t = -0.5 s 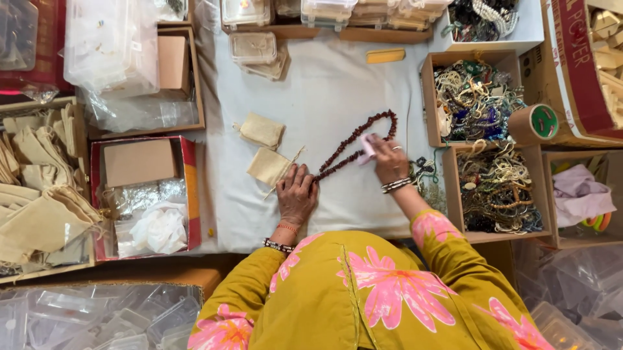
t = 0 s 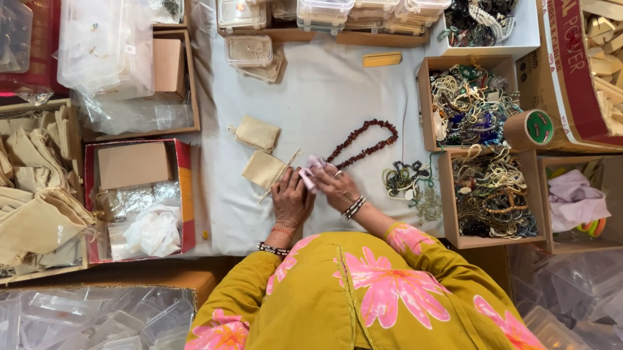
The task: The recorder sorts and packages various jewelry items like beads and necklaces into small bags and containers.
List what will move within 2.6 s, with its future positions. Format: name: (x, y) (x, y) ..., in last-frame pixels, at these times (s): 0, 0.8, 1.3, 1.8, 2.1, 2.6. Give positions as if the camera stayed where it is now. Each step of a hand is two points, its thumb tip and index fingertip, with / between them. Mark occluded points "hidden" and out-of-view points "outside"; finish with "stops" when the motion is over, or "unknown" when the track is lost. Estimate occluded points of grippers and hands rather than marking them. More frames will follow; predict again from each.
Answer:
dark red bead necklace: (358, 146) (361, 150) (353, 155) (351, 157) (354, 156) (356, 158)
small pale pink cloth: (312, 172) (320, 173) (389, 128) (362, 148) (393, 127) (373, 144)
right hand: (326, 182)/(310, 174) (333, 178)/(319, 170) (397, 135)/(394, 120) (375, 151)/(366, 140) (396, 136)/(402, 124) (379, 151)/(378, 140)

